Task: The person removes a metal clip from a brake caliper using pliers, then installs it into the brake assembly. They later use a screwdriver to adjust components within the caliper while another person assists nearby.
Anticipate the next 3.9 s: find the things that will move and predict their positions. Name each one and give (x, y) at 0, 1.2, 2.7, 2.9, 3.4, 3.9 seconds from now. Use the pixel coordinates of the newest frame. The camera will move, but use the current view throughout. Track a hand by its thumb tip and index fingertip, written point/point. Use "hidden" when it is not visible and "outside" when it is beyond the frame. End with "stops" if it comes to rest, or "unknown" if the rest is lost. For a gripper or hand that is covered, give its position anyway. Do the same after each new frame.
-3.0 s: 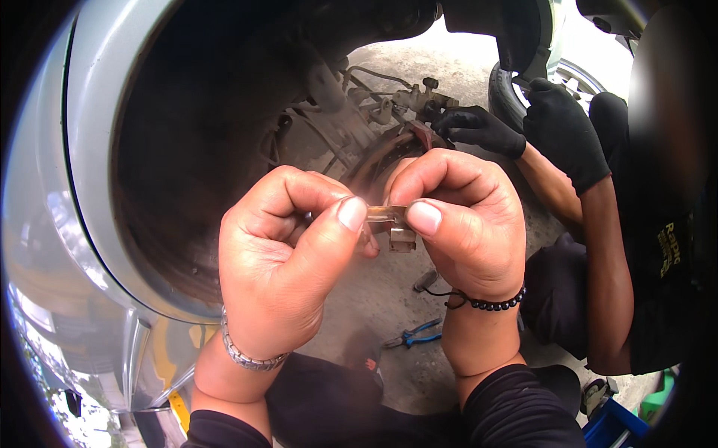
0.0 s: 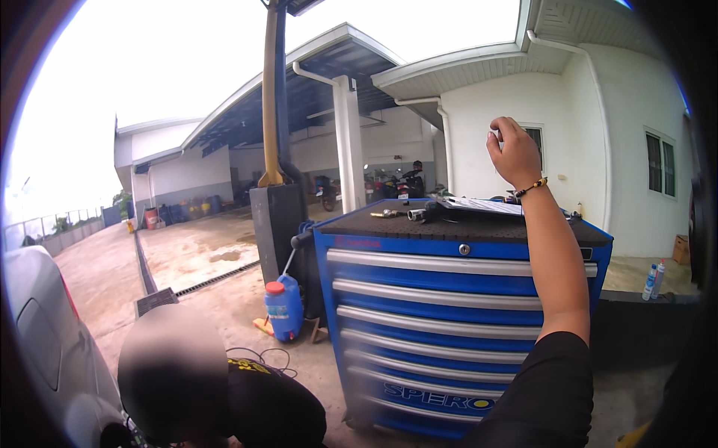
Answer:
blue-handled needle-nose pliers: hidden hidden hidden hidden (471, 123) (266, 379)
right hand: (493, 136)/(496, 130) (492, 144)/(493, 144) (470, 199)/(459, 198) (480, 189)/(475, 191) (487, 121)/(486, 117) (283, 363)/(270, 356)

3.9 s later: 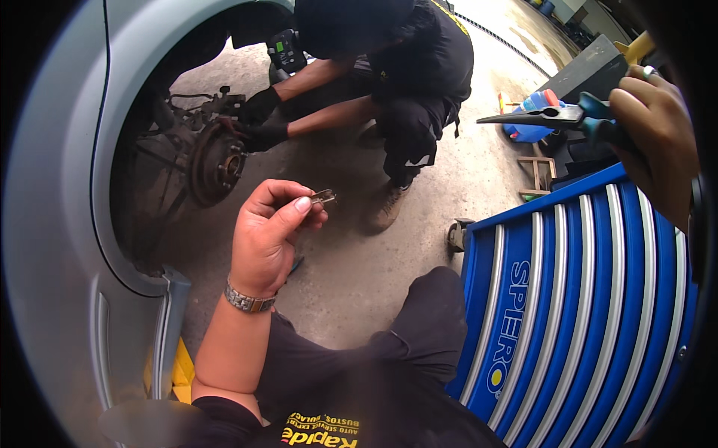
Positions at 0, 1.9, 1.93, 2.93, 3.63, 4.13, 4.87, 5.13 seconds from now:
metal brake pad clip: (321, 198) (268, 222) (269, 221) (281, 218) (284, 220) (300, 229) (296, 231) (296, 234)
blue-handled needle-nose pliers: (574, 118) (307, 263) (308, 263) (317, 260) (317, 265) (334, 274) stops
left hand: (300, 201)/(302, 191) (265, 235)/(259, 225) (267, 234)/(260, 225) (276, 232)/(271, 222) (282, 234)/(279, 224) (296, 240)/(295, 227) (291, 241)/(290, 231) (289, 241)/(290, 232)
right hand: (616, 142)/(617, 116) (311, 275)/(305, 279) (312, 275)/(306, 278) (315, 272)/(316, 266) (318, 285)/(304, 280) (342, 292)/(317, 289) stops

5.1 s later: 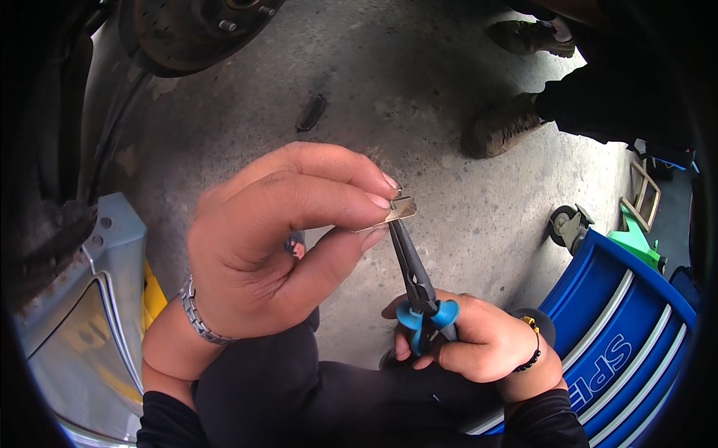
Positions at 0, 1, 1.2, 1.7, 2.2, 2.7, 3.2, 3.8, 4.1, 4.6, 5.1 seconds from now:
metal brake pad clip: (393, 213) (383, 188) (384, 188) (391, 194) (379, 184) (339, 144) (333, 143) (286, 129) (205, 86) hidden outside
blue-handled needle-nose pliers: (422, 298) (421, 276) (425, 278) (426, 286) (421, 275) (385, 274) (381, 264) (373, 218) (377, 231) (404, 222) (430, 172)
left hand: (360, 228)/(374, 206) (363, 210)/(363, 179) (361, 212)/(366, 183) (366, 217)/(365, 185) (352, 203)/(357, 175) (270, 136)/(312, 121) (273, 138)/(301, 149) (235, 127)/(260, 98) (188, 93)/(196, 68) unknown
right hand: (446, 354)/(388, 315) (413, 337)/(400, 328) (411, 333)/(403, 330) (405, 332)/(408, 348) (410, 340)/(383, 315) (416, 332)/(395, 305) (415, 324)/(390, 294) (393, 226)/(396, 217) (380, 223)/(383, 211) (344, 251)/(341, 230) (359, 214)/(359, 205)

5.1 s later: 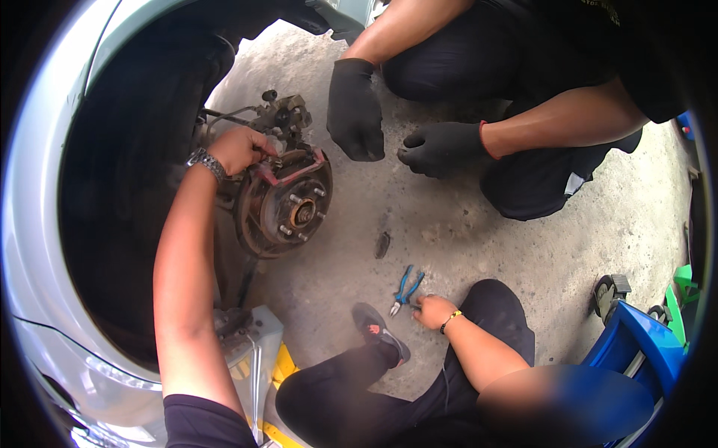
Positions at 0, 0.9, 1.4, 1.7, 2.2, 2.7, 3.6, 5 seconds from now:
blue-handled needle-nose pliers: (423, 308) (411, 288) (356, 255) stops
left hand: (257, 157)/(271, 152) (275, 154)/(259, 157) (265, 152)/(267, 159) (254, 154)/(264, 155) (256, 157)/(264, 153) (255, 158)/(263, 156) (254, 158)/(264, 157) (257, 160)/(264, 138)
right hand: (415, 315)/(420, 305) (415, 320)/(419, 313) (407, 309)/(409, 302) (294, 174)/(294, 164) (280, 168)/(280, 168) (282, 170)/(279, 165) (283, 165)/(283, 161) (280, 165)/(281, 164)

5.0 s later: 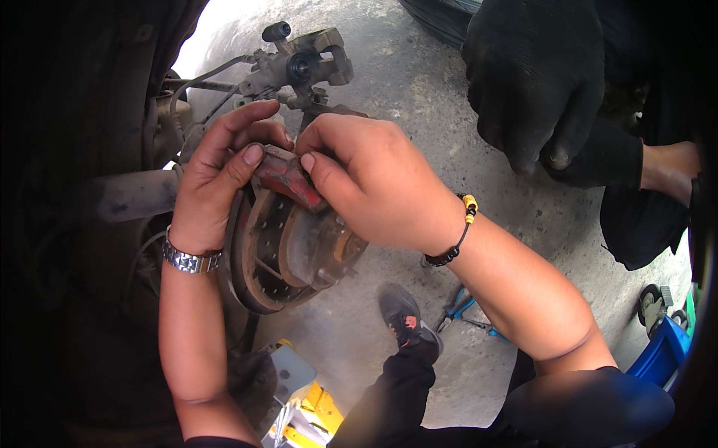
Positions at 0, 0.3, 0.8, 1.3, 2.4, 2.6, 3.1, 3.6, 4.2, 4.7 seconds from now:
metal brake pad clip: hidden (286, 148) (288, 149) (288, 149) (286, 166) (286, 173) (290, 179) (293, 182) (289, 173) (292, 173)
left hand: (259, 147)/(270, 101) (258, 147)/(266, 103) (257, 146)/(263, 106) (252, 142)/(255, 97) (257, 179)/(270, 116) (264, 177)/(275, 128) (262, 184)/(268, 121) (268, 192)/(265, 116) (267, 186)/(253, 118) (268, 196)/(251, 115)
right hand: (312, 156)/(313, 153) (311, 157)/(311, 153) (314, 157)/(315, 155) (312, 152)/(309, 153) (273, 215)/(306, 171) (278, 227)/(305, 178) (284, 240)/(305, 179) (287, 245)/(305, 187) (288, 225)/(305, 179) (280, 232)/(305, 173)

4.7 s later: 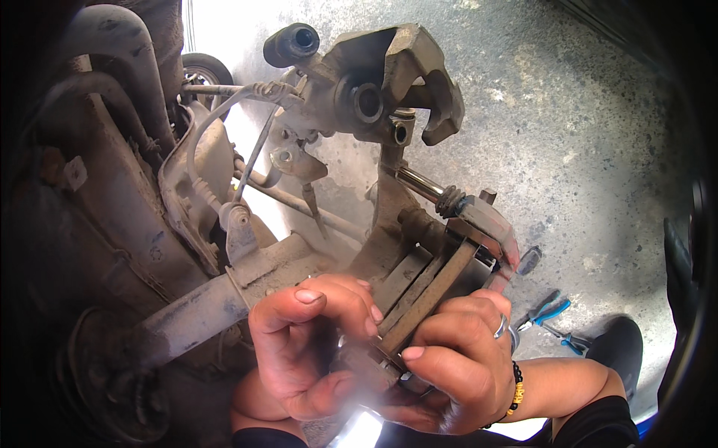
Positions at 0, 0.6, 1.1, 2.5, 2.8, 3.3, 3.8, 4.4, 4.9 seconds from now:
left hand: (363, 392)/(308, 288) (356, 392)/(291, 274) (351, 378)/(299, 279) (351, 382)/(354, 336) (351, 381)/(349, 339) (346, 381)/(353, 343) (345, 376)/(360, 345) (359, 391)/(371, 342) (360, 396)/(370, 344)
right hand: (377, 395)/(405, 359) (375, 401)/(406, 355) (400, 386)/(402, 352) (417, 377)/(410, 351) (412, 388)/(407, 357) (421, 372)/(405, 360) stops

